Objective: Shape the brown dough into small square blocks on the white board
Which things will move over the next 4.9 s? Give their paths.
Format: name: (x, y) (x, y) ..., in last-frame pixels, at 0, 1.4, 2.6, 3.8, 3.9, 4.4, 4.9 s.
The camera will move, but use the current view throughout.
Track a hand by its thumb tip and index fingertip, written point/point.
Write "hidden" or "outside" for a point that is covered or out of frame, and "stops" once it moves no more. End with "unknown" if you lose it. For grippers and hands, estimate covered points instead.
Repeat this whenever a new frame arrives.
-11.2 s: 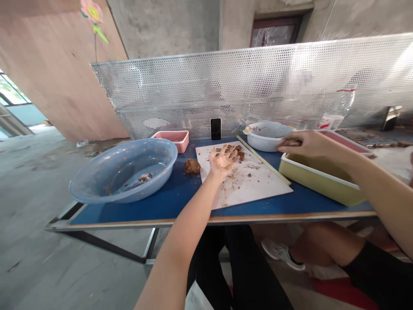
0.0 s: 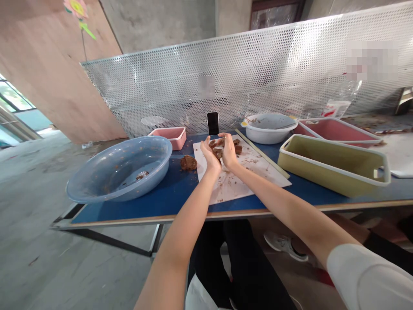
small brown dough piece: (218, 154) (219, 154) (223, 149) (220, 144) stops
left hand: (200, 141)/(210, 135) (204, 144)/(214, 141) (215, 141)/(225, 142) (218, 139)/(219, 141) (216, 139)/(216, 141) (216, 138)/(217, 139) (221, 145)/(220, 143)
right hand: (227, 134)/(218, 138) (226, 132)/(221, 136) (235, 129)/(224, 138) (220, 132)/(222, 142) (217, 136)/(220, 143) (216, 137)/(217, 143) (222, 146)/(224, 146)

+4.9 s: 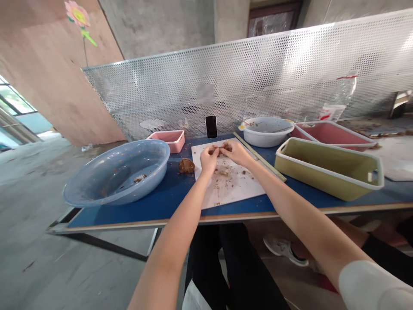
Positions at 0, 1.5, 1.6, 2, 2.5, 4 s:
small brown dough piece: (216, 150) (221, 161) (221, 161) (222, 161) (222, 163) (228, 158)
left hand: (218, 148)/(218, 147) (222, 166)/(223, 160) (223, 166)/(223, 160) (223, 166)/(222, 158) (223, 165)/(220, 150) (210, 153)/(211, 147)
right hand: (220, 150)/(221, 149) (224, 164)/(224, 168) unknown

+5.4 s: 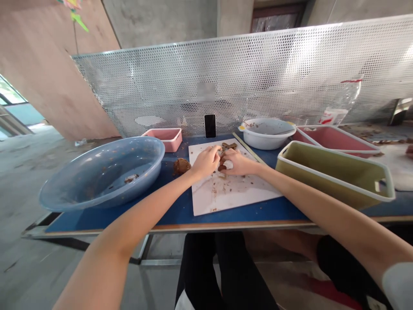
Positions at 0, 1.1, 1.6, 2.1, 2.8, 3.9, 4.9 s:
small brown dough piece: (222, 167) (223, 171) (223, 172) (222, 172) (222, 176) hidden (222, 175)
left hand: (215, 154)/(220, 150) (221, 177)/(219, 175) (221, 178)/(220, 174) (221, 177)/(219, 175) (198, 150)/(201, 148) (201, 157)/(205, 153) (206, 158)/(212, 159)
right hand: (221, 171)/(222, 169) (224, 176)/(226, 174) (224, 177)/(224, 175) (222, 176)/(222, 176) (218, 154)/(215, 152) (204, 169)/(202, 164) (221, 177)/(220, 172)

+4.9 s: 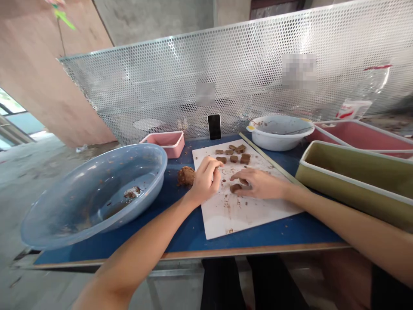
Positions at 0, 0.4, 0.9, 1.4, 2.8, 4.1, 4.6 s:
left hand: (217, 168)/(224, 169) (233, 184)/(231, 183) (236, 190)/(231, 187) (235, 190)/(230, 188) (238, 192)/(232, 192) (223, 169)/(228, 169) (226, 173)/(231, 173)
right hand: (234, 189)/(232, 182) (238, 192)/(236, 189) (237, 189)/(237, 189) (238, 190)/(239, 189) (240, 189)/(242, 190) (244, 193)/(237, 194) (316, 155)/(316, 158)

